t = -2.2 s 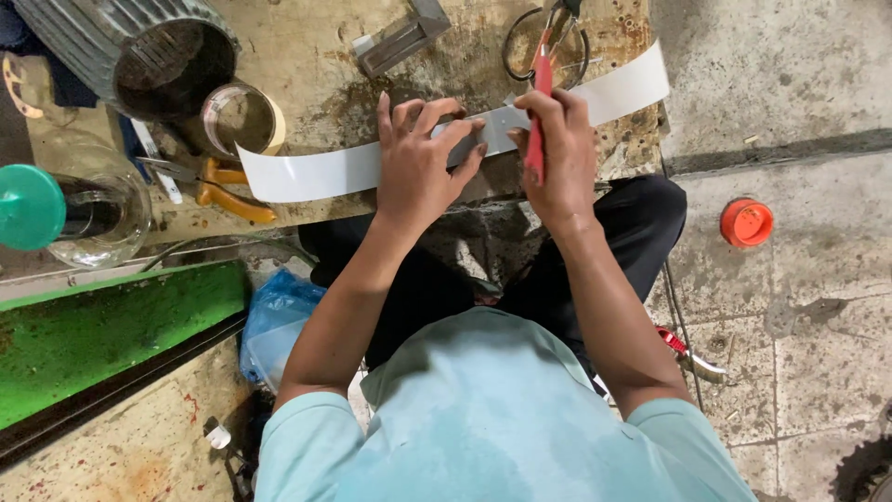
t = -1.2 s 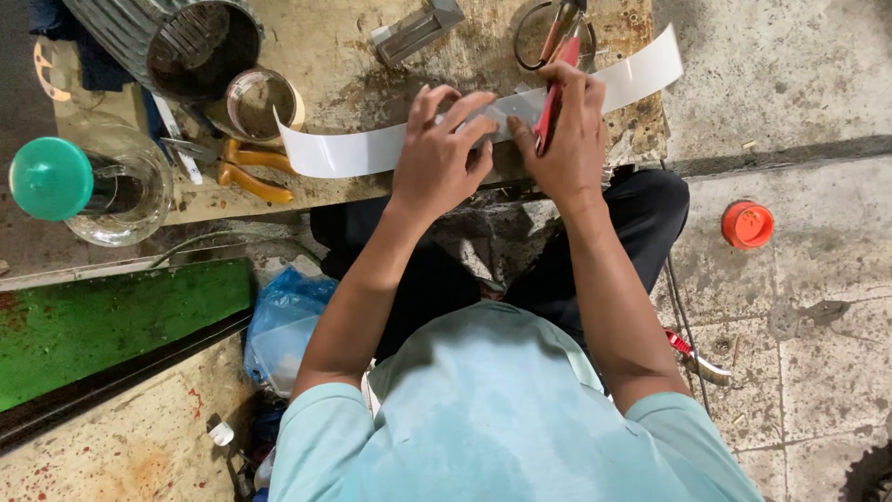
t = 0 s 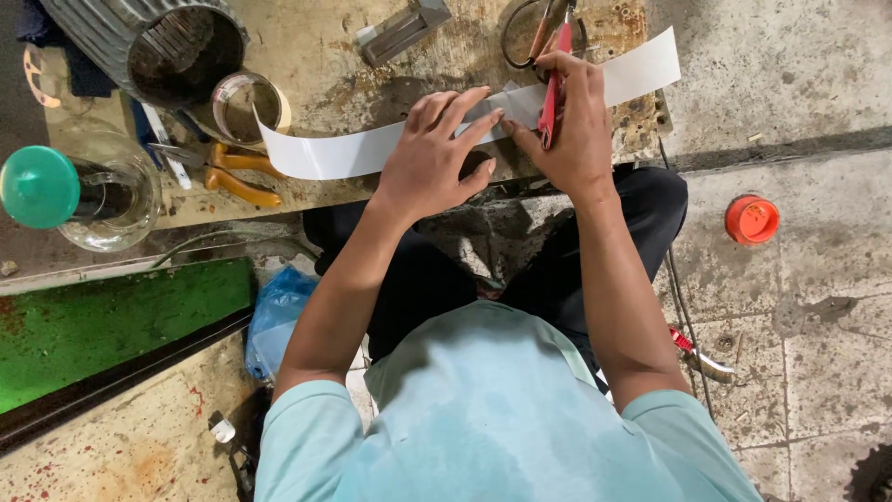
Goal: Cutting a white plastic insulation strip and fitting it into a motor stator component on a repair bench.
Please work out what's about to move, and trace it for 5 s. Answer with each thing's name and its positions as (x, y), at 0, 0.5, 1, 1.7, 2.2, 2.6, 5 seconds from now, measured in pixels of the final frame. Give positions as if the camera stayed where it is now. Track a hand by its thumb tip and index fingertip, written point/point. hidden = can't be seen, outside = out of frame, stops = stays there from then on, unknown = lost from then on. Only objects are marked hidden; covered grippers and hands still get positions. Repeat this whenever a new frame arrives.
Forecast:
white plastic insulation strip: (393, 144) (394, 144) (395, 142) (400, 141) (403, 140) (399, 139) (501, 149)
red utility knife: (555, 86) (554, 88) (558, 87) (548, 139) (543, 142) (544, 182) (520, 139)
small flat grey metal plate: (481, 120) (478, 121) (478, 125) (492, 126) (496, 129) (499, 123) hidden
left hand: (488, 158)/(494, 110) (490, 154)/(495, 113) (491, 153)/(495, 116) (501, 116)/(494, 111) (482, 117)/(494, 105) (500, 114)/(497, 109) (501, 180)/(508, 159)
right hand: (511, 123)/(545, 58) (506, 122)/(544, 60) (507, 122)/(547, 59) (539, 139)/(544, 102) (530, 145)/(531, 102) (535, 185)/(536, 137) (500, 153)/(514, 123)

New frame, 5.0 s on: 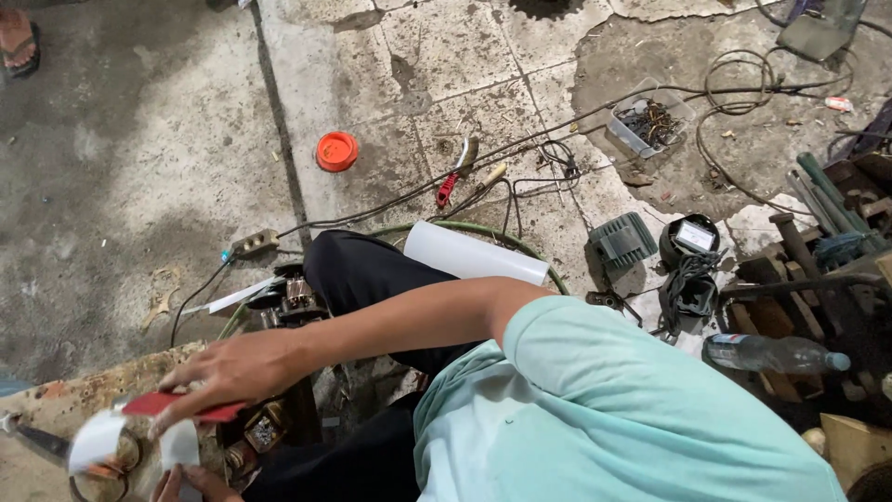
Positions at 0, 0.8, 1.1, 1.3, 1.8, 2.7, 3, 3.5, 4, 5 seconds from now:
white plastic insulation strip: (178, 441) outside outside outside outside outside outside outside outside outside
red utility knife: (181, 406) (100, 443) (105, 438) (97, 435) (104, 410) (97, 407) (113, 430) (110, 425) (112, 423) (146, 428)
small flat grey metal plate: hidden (139, 485) (147, 467) (137, 467) (144, 459) (130, 466) (145, 476) (147, 475) (149, 479) (165, 483)
left hand: (205, 446)/(182, 443) (152, 475)/(121, 474) (161, 459)/(130, 463) (152, 459)/(98, 468) (155, 458)/(126, 457) (195, 444)/(144, 453) (183, 465)/(137, 465) (185, 452)/(155, 457) (176, 463)/(150, 463) (155, 468)/(156, 470)
right hand: (202, 417)/(154, 427) (126, 453)/(75, 464) (129, 450)/(79, 455) (129, 446)/(70, 467) (137, 427)/(77, 439) (112, 435)/(73, 435) (139, 465)/(104, 458) (141, 454)/(101, 455) (148, 445)/(99, 452) (125, 449)/(98, 441)

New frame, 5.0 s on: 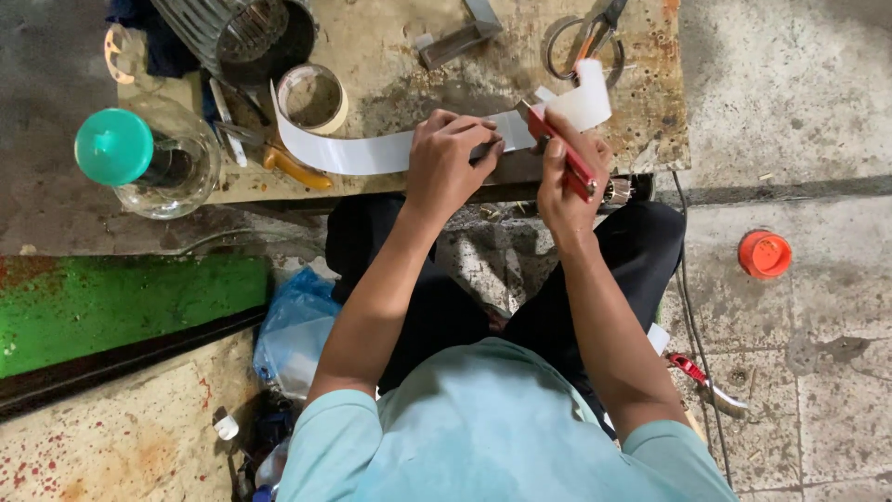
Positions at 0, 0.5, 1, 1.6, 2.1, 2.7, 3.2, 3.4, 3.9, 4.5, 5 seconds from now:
red utility knife: (562, 151) (553, 136) (562, 118) (557, 123) (557, 123) (557, 126) (551, 124) (551, 125) (567, 162) (547, 166) (543, 163)
small flat grey metal plate: (481, 148) (481, 147) (476, 146) (485, 138) (491, 138) (489, 140) (489, 138) (488, 139) (494, 145) (503, 146) (505, 146)
left hand: (498, 142)/(493, 141) (495, 145)/(492, 140) (486, 150)/(491, 113) (494, 154)/(505, 131) (507, 165)/(501, 133) (503, 163)/(502, 134) (495, 156)/(499, 130) (495, 154)/(499, 131) (506, 141)/(501, 129) (496, 142)/(504, 123) (494, 145)/(504, 122)
right hand: (555, 138)/(552, 108) (528, 137)/(542, 101) (529, 131)/(560, 88) (522, 145)/(557, 93) (519, 134)/(558, 95) (519, 140)/(555, 98) (514, 142)/(553, 96) (514, 140)/(550, 97) (559, 151)/(563, 122) (532, 155)/(538, 127) (529, 158)/(529, 122)

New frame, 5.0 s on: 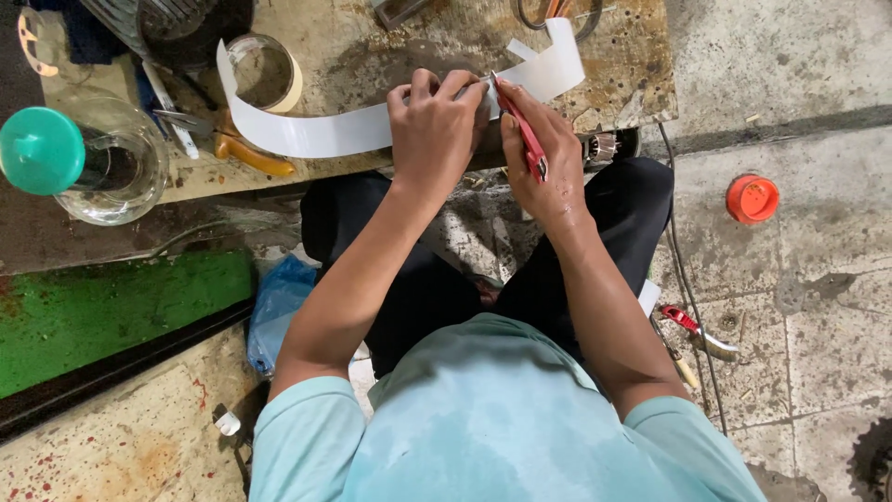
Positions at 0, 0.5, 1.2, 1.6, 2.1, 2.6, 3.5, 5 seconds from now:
red utility knife: (521, 130) (529, 174) (531, 81) (551, 70) (558, 56) (557, 62) (553, 65) (542, 125)
small flat grey metal plate: (479, 112) (479, 114) (463, 93) (474, 105) (484, 94) (488, 97) (483, 99) (488, 105)
left hand: (468, 111)/(476, 84) (473, 108)/(477, 90) (474, 114)/(484, 79) (468, 119)/(482, 105) (484, 129)/(503, 95) (494, 125)/(502, 89) (488, 129)/(496, 104) (494, 106)/(492, 81)
right hand: (506, 125)/(503, 84) (517, 168)/(514, 127) (486, 103)/(522, 46) (524, 91)/(547, 35) (517, 70)/(554, 20) (511, 105)/(546, 30) (508, 106)/(548, 29) (527, 120)/(528, 81)

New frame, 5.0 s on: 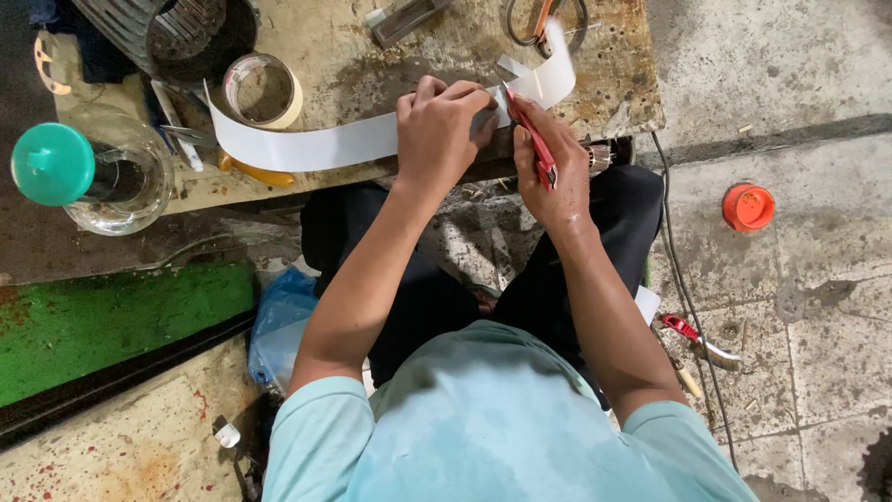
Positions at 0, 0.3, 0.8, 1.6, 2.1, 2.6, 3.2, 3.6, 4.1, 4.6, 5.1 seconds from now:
white plastic insulation strip: (389, 135) (392, 134) (391, 135) (382, 142) (392, 137) (372, 160) (352, 158) (350, 158) (337, 153) (329, 156) (331, 157)
red utility knife: (532, 138) (528, 135) (543, 173) (547, 72) (561, 72) (526, 74) (505, 81) stops
small flat grey metal plate: (482, 121) (484, 122) (481, 121) (474, 119) (480, 120) (461, 121) (443, 124) (442, 126) stops
left hand: (488, 122)/(485, 100) (477, 124)/(482, 104) (492, 119)/(486, 107) (464, 133)/(486, 107) (494, 167)/(495, 102) (481, 170)/(478, 103) (465, 160)/(459, 102) (464, 160)/(455, 103) (468, 165)/(463, 101) (465, 157)/(459, 91) (458, 147)/(454, 112)
right hand: (518, 134)/(518, 98) (515, 133)/(510, 92) (519, 175)/(534, 130) (501, 116)/(537, 44) (513, 91)/(554, 38) (487, 118)/(515, 44) (464, 116)/(493, 50) (467, 119)/(490, 53) (471, 119)/(492, 48) (473, 112)/(498, 41) (471, 119)/(493, 49)

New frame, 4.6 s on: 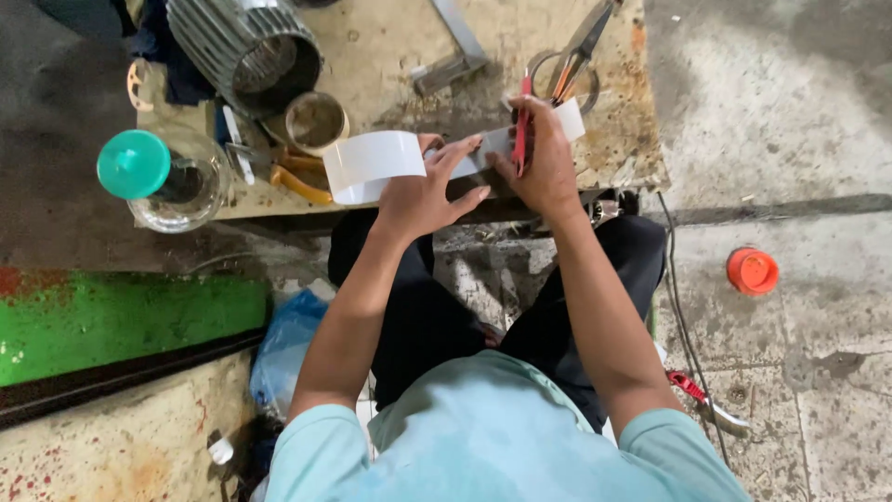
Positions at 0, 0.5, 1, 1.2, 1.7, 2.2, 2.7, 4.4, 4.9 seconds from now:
white plastic insulation strip: (365, 181) (366, 183) (367, 183) (367, 182) (364, 183) (368, 180) (388, 153) stops
red utility knife: (523, 125) (522, 128) (522, 126) (521, 125) (517, 127) (516, 129) (538, 124) (512, 170) (575, 184)
left hand: (483, 190)/(482, 134) (477, 181)/(476, 152) (477, 179)/(474, 153) (475, 178)/(474, 153) (465, 174)/(471, 153) (466, 173)/(469, 161) (471, 156)/(463, 153) (482, 156)/(474, 143) (477, 150)/(474, 141)
right hand: (492, 153)/(516, 96) (490, 159)/(512, 102) (488, 158)/(512, 100) (487, 160)/(512, 100) (487, 161)/(509, 103) (487, 160)/(507, 104) (520, 127)/(524, 100) (499, 162)/(494, 137) (586, 143)/(586, 123)

